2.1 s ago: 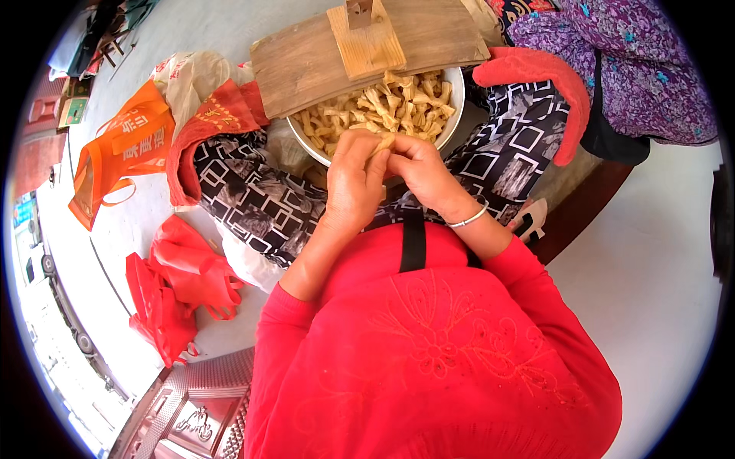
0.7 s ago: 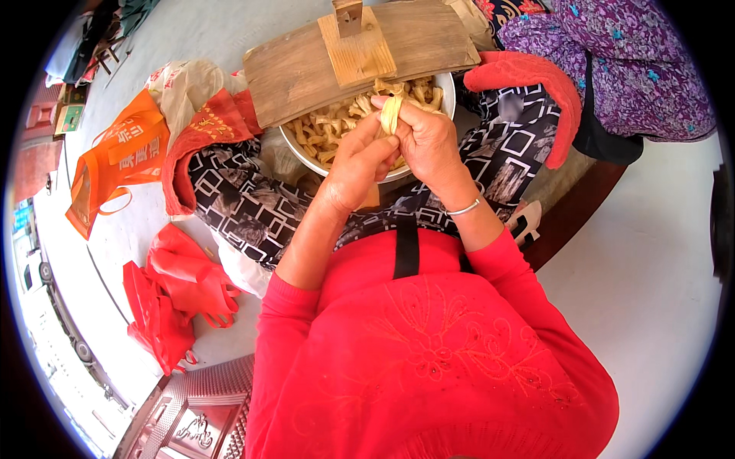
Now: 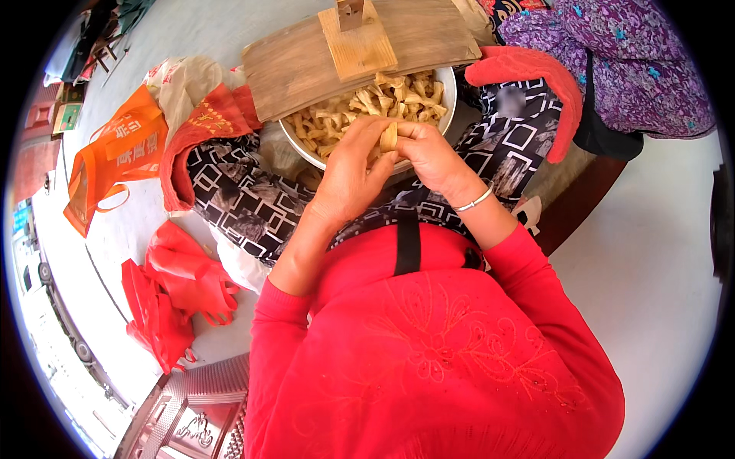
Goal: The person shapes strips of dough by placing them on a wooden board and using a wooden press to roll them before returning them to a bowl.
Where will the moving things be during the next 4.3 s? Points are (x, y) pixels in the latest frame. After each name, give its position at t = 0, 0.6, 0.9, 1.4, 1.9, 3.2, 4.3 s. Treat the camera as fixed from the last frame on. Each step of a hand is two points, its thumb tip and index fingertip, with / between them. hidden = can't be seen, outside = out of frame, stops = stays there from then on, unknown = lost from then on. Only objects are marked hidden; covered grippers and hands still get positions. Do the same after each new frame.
pale yellow dough strip: (388, 137) (363, 140) (367, 99) (363, 57) (341, 66) (399, 142) (367, 124)
left hand: (392, 143)/(391, 118) (355, 157)/(354, 152) (372, 126)/(368, 121) (339, 58)/(345, 60) (326, 64)/(323, 70) (383, 152)/(384, 146) (356, 144)/(350, 136)
right hand: (382, 137)/(376, 144) (398, 114)/(397, 88) (378, 113)/(372, 112) (387, 48)/(380, 48) (395, 57)/(393, 50) (398, 145)/(406, 148) (414, 93)/(413, 75)

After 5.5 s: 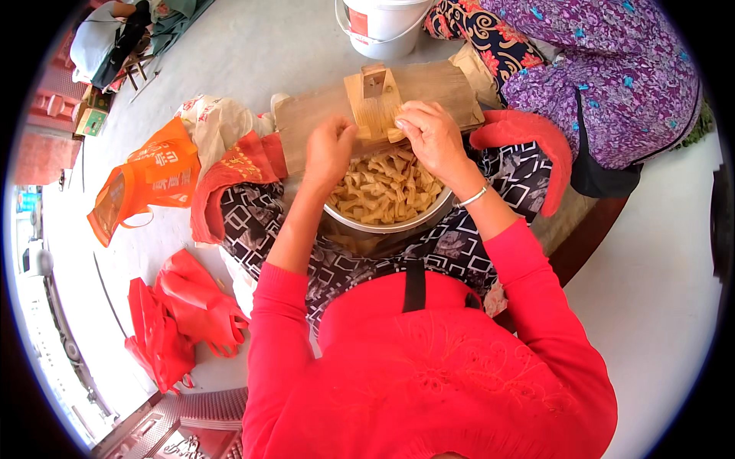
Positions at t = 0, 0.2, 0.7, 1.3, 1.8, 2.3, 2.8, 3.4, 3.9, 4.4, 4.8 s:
pale yellow dough strip: (362, 131) (375, 142) (413, 175) (399, 174) (401, 172) (381, 184) (386, 139) (357, 119) (376, 152) (360, 187) (371, 187)
left hand: (353, 124)/(352, 129) (387, 154)/(394, 157) (388, 166)/(398, 172) (383, 181)/(383, 176) (397, 181)/(393, 175) (367, 199)/(364, 200) (366, 144)/(367, 147) (349, 119)/(345, 118) (393, 161)/(392, 163) (379, 195)/(380, 191) (399, 193)/(390, 198)
right hand: (399, 119)/(400, 117) (380, 138)/(392, 145) (404, 168)/(387, 175) (398, 177)/(402, 175) (404, 179)/(396, 176) (437, 146)/(435, 126) (405, 131)/(401, 135) (401, 123)/(398, 114) (398, 162)/(395, 162) (406, 181)/(403, 173) (388, 167)/(405, 174)

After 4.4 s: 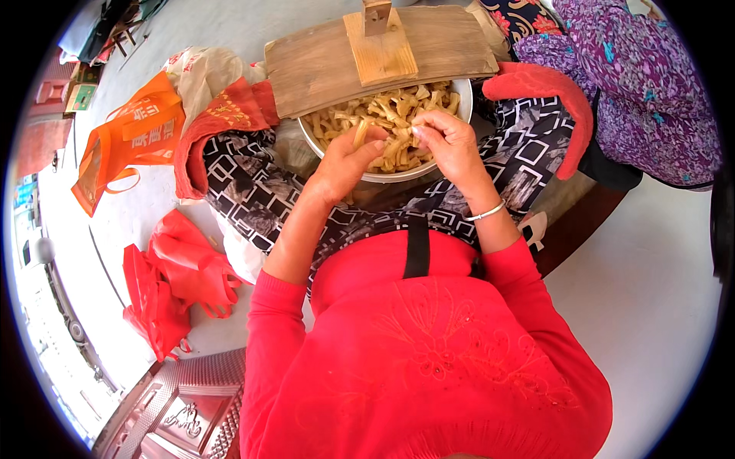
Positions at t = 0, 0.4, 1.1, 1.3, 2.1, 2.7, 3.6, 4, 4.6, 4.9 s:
pale yellow dough strip: (361, 134) (373, 134) (399, 134) (393, 129) (383, 155) (372, 159) (399, 156) (398, 155) stops
left hand: (381, 143)/(383, 140) (405, 142)/(394, 148) (380, 138)/(395, 129) (338, 127)/(369, 115) (368, 137)/(384, 136) (357, 136)/(378, 133) (396, 160)/(392, 164) (399, 162)/(394, 163) (388, 152)/(388, 138) (378, 153)/(378, 147)
right hand: (413, 129)/(410, 121) (393, 113)/(412, 121) (407, 123)/(407, 131) (415, 126)/(417, 134) (407, 185)/(404, 157) (416, 170)/(410, 151) (409, 143)/(408, 150) (404, 149)/(401, 150) (403, 160)/(397, 156) (406, 153)/(391, 146)

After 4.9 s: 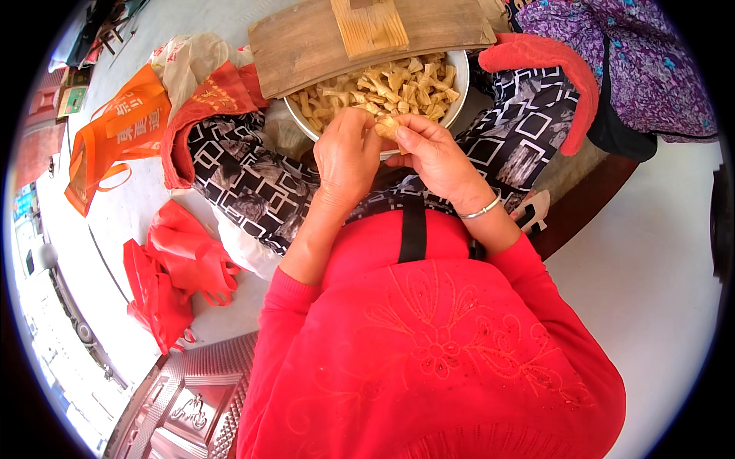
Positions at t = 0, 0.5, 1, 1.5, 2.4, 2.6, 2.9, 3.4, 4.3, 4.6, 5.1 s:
pale yellow dough strip: (386, 127) (392, 129) (394, 133) (394, 135) (374, 122) (377, 108) (382, 101) (390, 104) (383, 38) (371, 23) hidden
left hand: (370, 129)/(368, 123) (389, 138)/(393, 136) (391, 137)/(389, 144) (375, 129)/(376, 141) (345, 124)/(347, 137) (346, 108)/(357, 117) (359, 96)/(377, 89) (383, 109)/(387, 100) (363, 41)/(366, 41) (352, 24)/(356, 27) (359, 82)/(363, 74)
right hand: (398, 127)/(382, 121) (399, 136)/(397, 138) (401, 148)/(392, 130) (407, 149)/(403, 146) (419, 106)/(408, 85) (409, 108)/(402, 114) (413, 97)/(404, 97) (413, 103)/(411, 108) (401, 30)/(395, 33) (386, 19)/(382, 23) (414, 53)/(412, 54)

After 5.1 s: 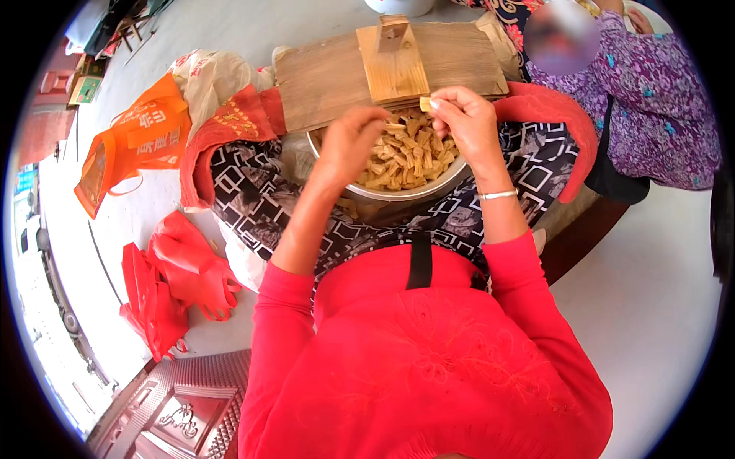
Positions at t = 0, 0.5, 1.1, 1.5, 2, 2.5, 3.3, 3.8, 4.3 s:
pale yellow dough strip: hidden hidden hidden hidden hidden (395, 192) (411, 232) (445, 187) hidden
small yellow dough piece: (426, 104) (169, 213) hidden hidden hidden hidden hidden hidden hidden
left hand: (381, 125)/(385, 117) (409, 183)/(404, 164) (320, 183)/(321, 182) (378, 199)/(374, 184) (379, 214)/(371, 211) (296, 203)/(303, 216) (410, 240)/(415, 204) (439, 196)/(443, 186) (399, 138)/(397, 148)
right hand: (435, 102)/(433, 103) (192, 200)/(180, 193) (342, 102)/(335, 98) (399, 158)/(395, 154) (400, 173)/(393, 166) (476, 224)/(472, 232) (413, 238)/(433, 224) (447, 162)/(446, 166) (423, 202)/(415, 194)

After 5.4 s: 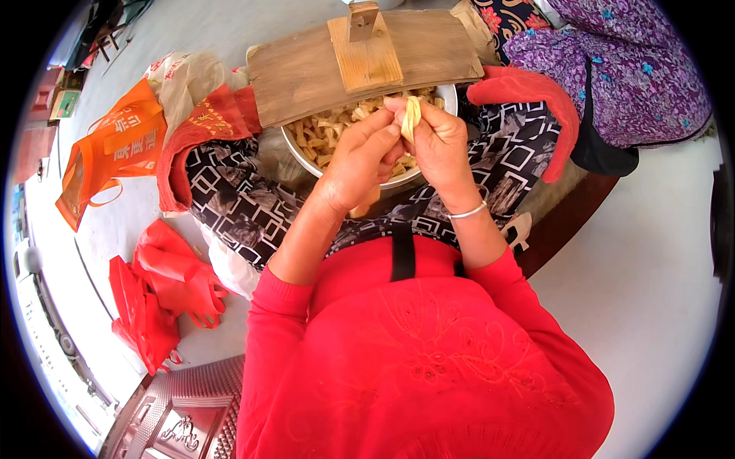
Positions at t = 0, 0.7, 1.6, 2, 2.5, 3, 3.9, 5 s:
pale yellow dough strip: (410, 118) (396, 139) (378, 175) (329, 184) (373, 160) (398, 121) stops
left hand: (396, 125)/(411, 125) (378, 150)/(382, 144) (366, 154)/(377, 151) (390, 145)/(396, 127) (361, 93)/(350, 98) (399, 143)/(404, 134) (389, 131)/(391, 133) (372, 131)/(374, 140)
right hand: (408, 111)/(388, 103) (389, 146)/(395, 151) (456, 76)/(446, 76) (405, 136)/(384, 138) (385, 170)/(381, 188) (395, 119)/(388, 107) (401, 137)/(401, 132) (419, 131)/(433, 134)

